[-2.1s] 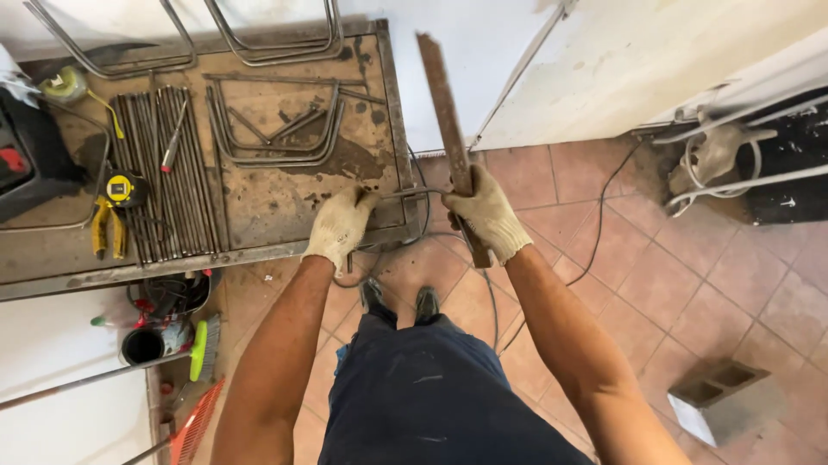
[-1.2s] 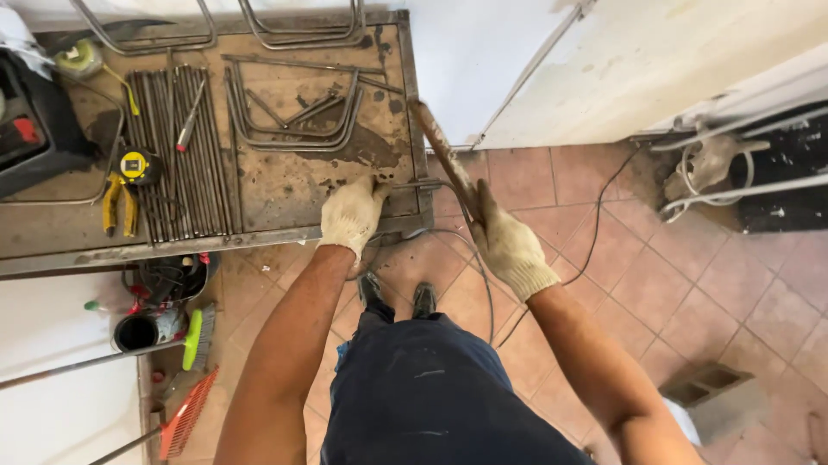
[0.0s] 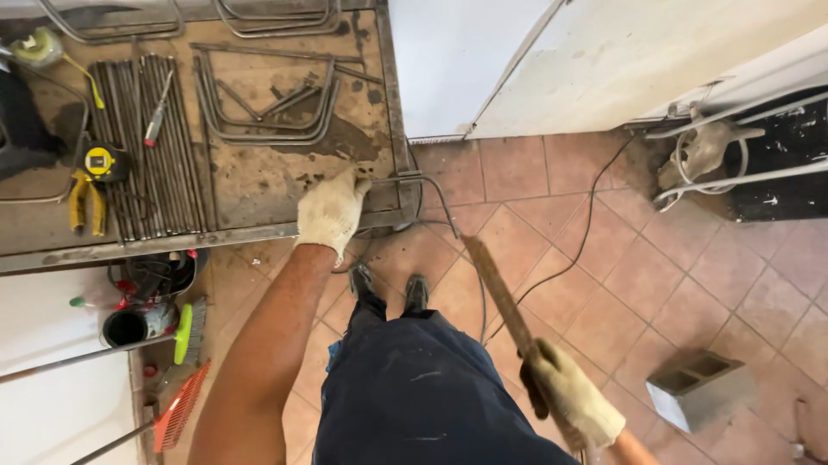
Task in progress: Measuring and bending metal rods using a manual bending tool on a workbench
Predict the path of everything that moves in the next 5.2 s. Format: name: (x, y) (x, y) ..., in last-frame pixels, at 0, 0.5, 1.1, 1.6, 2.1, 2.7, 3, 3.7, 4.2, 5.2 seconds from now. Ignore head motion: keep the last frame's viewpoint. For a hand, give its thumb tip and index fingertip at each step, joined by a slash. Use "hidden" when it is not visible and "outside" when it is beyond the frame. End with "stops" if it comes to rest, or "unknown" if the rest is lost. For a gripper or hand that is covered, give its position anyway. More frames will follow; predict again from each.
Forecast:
rusty rectangular metal tube: (517, 329) (478, 288) (465, 278) (461, 279) (435, 291) (478, 364) (466, 343) (439, 295) (433, 283) (456, 283)
right hand: (528, 347)/(518, 359) (477, 299)/(469, 309) (465, 292)/(459, 301) (463, 288)/(454, 298) (430, 301)/(424, 315) (477, 369)/(467, 381) (465, 350)/(455, 361) (439, 298)/(429, 314) (423, 307)/(432, 304) (457, 298)/(449, 305)

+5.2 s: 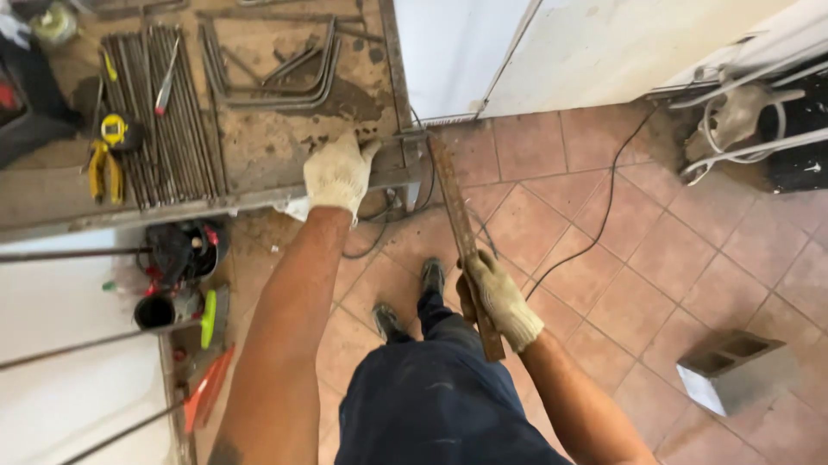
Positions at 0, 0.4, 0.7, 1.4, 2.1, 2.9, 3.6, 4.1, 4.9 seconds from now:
rusty rectangular metal tube: (464, 243) (482, 242) (489, 272) (518, 287) (468, 148) (446, 74) (478, 18) (487, 26) outside
U-shaped steel rod: (395, 138) (392, 138) (392, 140) (361, 153) (386, 139) (374, 126) (374, 93) (384, 110) (375, 108)
left hand: (378, 145)/(354, 158) (377, 145)/(354, 160) (377, 135)/(354, 151) (378, 267)/(383, 258) (338, 193)/(341, 173) (346, 99)/(340, 114) (312, 82)/(319, 61) (333, 107)/(334, 84) (348, 94)/(353, 81)
right hand: (465, 257)/(457, 266) (478, 253)/(477, 253) (485, 288)/(482, 286) (519, 312)/(519, 320) (453, 201)/(463, 173) (431, 108)/(438, 101) (436, 79)/(441, 67) (447, 89)/(452, 74) (436, 76)/(448, 51)

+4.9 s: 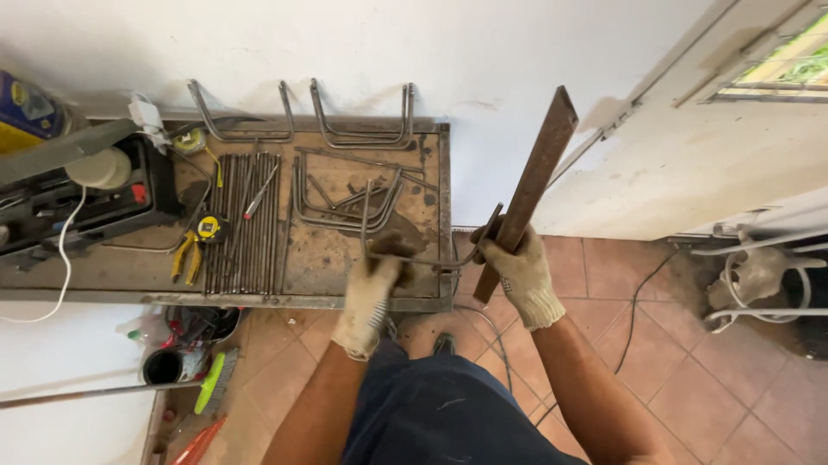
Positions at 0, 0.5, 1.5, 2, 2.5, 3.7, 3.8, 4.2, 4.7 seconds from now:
rusty rectangular metal tube: (527, 196) (450, 129) (454, 190) (457, 192) (451, 194) (415, 167) (422, 166) (414, 189) (468, 251)
U-shaped steel rod: (424, 262) (362, 174) (362, 143) (361, 147) (354, 143) hidden hidden hidden hidden
U-shaped steel rod: (339, 226) (339, 226) (339, 226) (339, 226) (337, 223) (314, 211) (305, 216) (318, 180) hidden
left hand: (406, 254)/(410, 239) (324, 157)/(323, 158) (329, 133)/(320, 140) (328, 130)/(320, 136) (326, 193)/(321, 194) (286, 203)/(296, 205) (282, 194)/(293, 198) (321, 155)/(313, 162) (386, 189)/(362, 196)
right hand: (477, 244)/(489, 226) (423, 175)/(437, 160) (439, 230)/(453, 225) (443, 231)/(456, 230) (440, 228)/(458, 228) (387, 189)/(405, 183) (395, 182)/(410, 178) (393, 220)/(410, 210) (450, 279)/(459, 265)

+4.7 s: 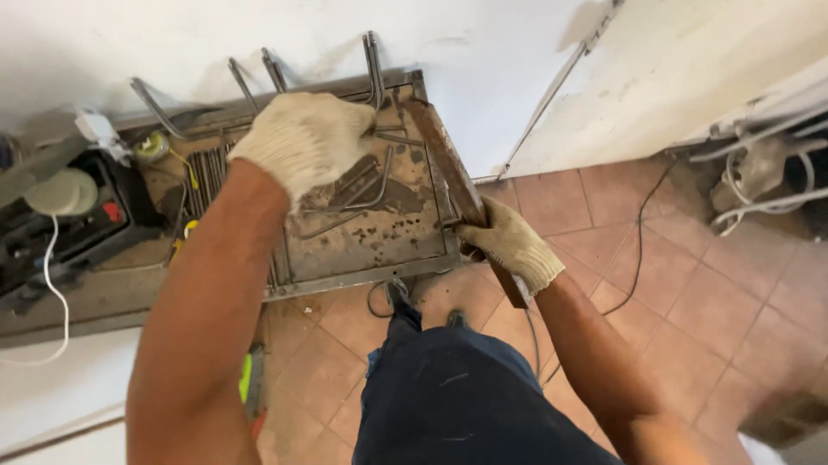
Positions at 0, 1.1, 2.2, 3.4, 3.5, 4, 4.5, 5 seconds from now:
rusty rectangular metal tube: (466, 198) (491, 227) (487, 192) (459, 212) (453, 203) (466, 216) (570, 368) (517, 318)
left hand: (365, 148)/(342, 162) (394, 235)/(393, 234) (410, 233)/(402, 243) (413, 235)/(399, 249) stops
right hand: (453, 231)/(459, 214) (479, 264)/(483, 247) (514, 247)/(522, 228) (494, 239)/(502, 225) (494, 242)/(502, 225) (496, 246)/(510, 238) (573, 367)/(567, 385) (510, 314)/(501, 320)

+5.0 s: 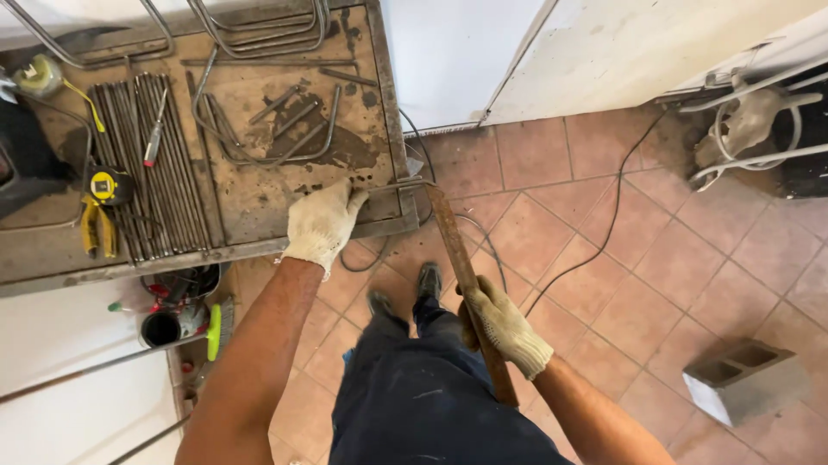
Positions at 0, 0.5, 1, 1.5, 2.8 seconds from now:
rusty rectangular metal tube: (471, 291) (465, 289) (452, 295) (442, 300) (466, 202)
left hand: (363, 194)/(344, 206) (373, 189)/(346, 197) (367, 193)/(342, 206) (360, 193)/(343, 208) (365, 189)/(358, 194)
right hand: (463, 287)/(456, 291) (462, 284)/(457, 289) (449, 288)/(441, 293) (437, 294)/(432, 305) (449, 216)/(451, 205)

